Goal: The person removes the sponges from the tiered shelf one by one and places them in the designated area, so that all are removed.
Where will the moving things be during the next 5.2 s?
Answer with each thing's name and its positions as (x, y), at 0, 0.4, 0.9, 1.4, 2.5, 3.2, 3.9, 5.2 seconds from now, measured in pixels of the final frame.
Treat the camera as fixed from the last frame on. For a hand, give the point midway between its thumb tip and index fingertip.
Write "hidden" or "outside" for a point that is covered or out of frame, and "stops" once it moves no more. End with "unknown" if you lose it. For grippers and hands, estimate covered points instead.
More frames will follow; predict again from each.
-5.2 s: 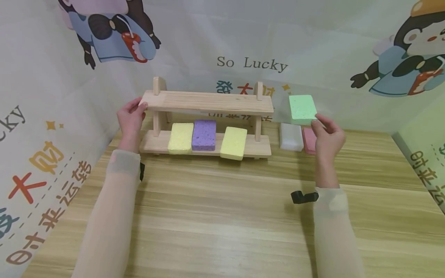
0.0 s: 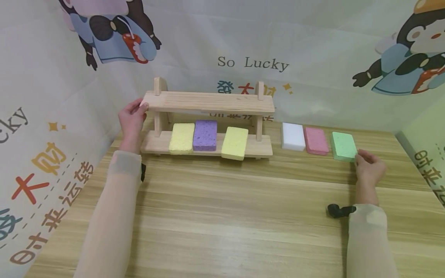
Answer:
right hand: (341, 151) (339, 142) (323, 136) (307, 132) (269, 135) (251, 140) (238, 147) (238, 149)

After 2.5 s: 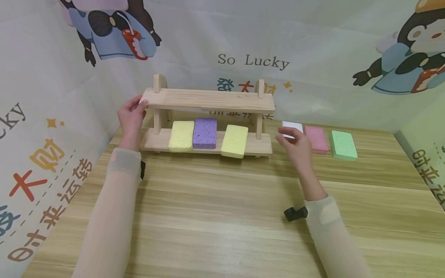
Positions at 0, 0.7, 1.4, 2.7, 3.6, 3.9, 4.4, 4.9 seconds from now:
yellow sponge: (234, 141) (234, 141) (234, 141) (236, 140) (253, 145) (262, 146) (272, 147) (279, 147)
right hand: (269, 133) (251, 139) (238, 145) (237, 147) (254, 151) (262, 152) (272, 153) (278, 154)

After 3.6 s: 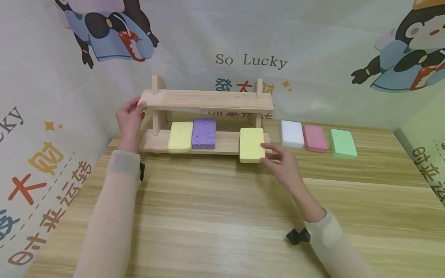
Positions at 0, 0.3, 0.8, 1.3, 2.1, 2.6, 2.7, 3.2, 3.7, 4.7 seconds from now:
yellow sponge: (252, 145) (261, 146) (271, 146) (278, 147) (291, 154) (293, 158) stops
right hand: (253, 151) (262, 152) (271, 153) (278, 154) (289, 159) (291, 162) (291, 163) (292, 162) (287, 150) (239, 139)

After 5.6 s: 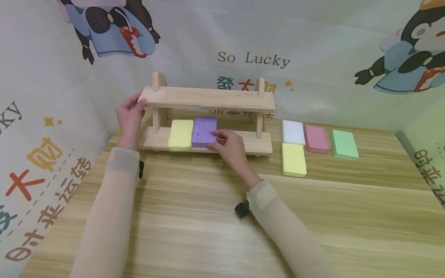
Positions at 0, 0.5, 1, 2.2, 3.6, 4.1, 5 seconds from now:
purple sponge: (204, 132) (205, 133) (218, 132) (311, 151) (321, 166) stops
right hand: (205, 140) (207, 140) (221, 139) (308, 159) (318, 172) (309, 154) (211, 140)

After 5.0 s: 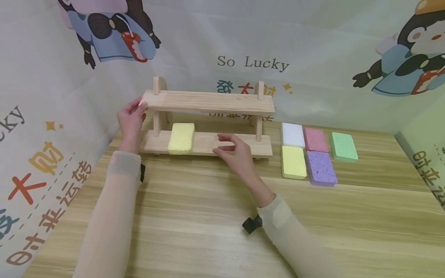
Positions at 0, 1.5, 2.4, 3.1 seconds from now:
yellow sponge: (181, 138) (186, 141) (251, 147) (325, 148)
right hand: (211, 143) (189, 148) (254, 156) (319, 158)

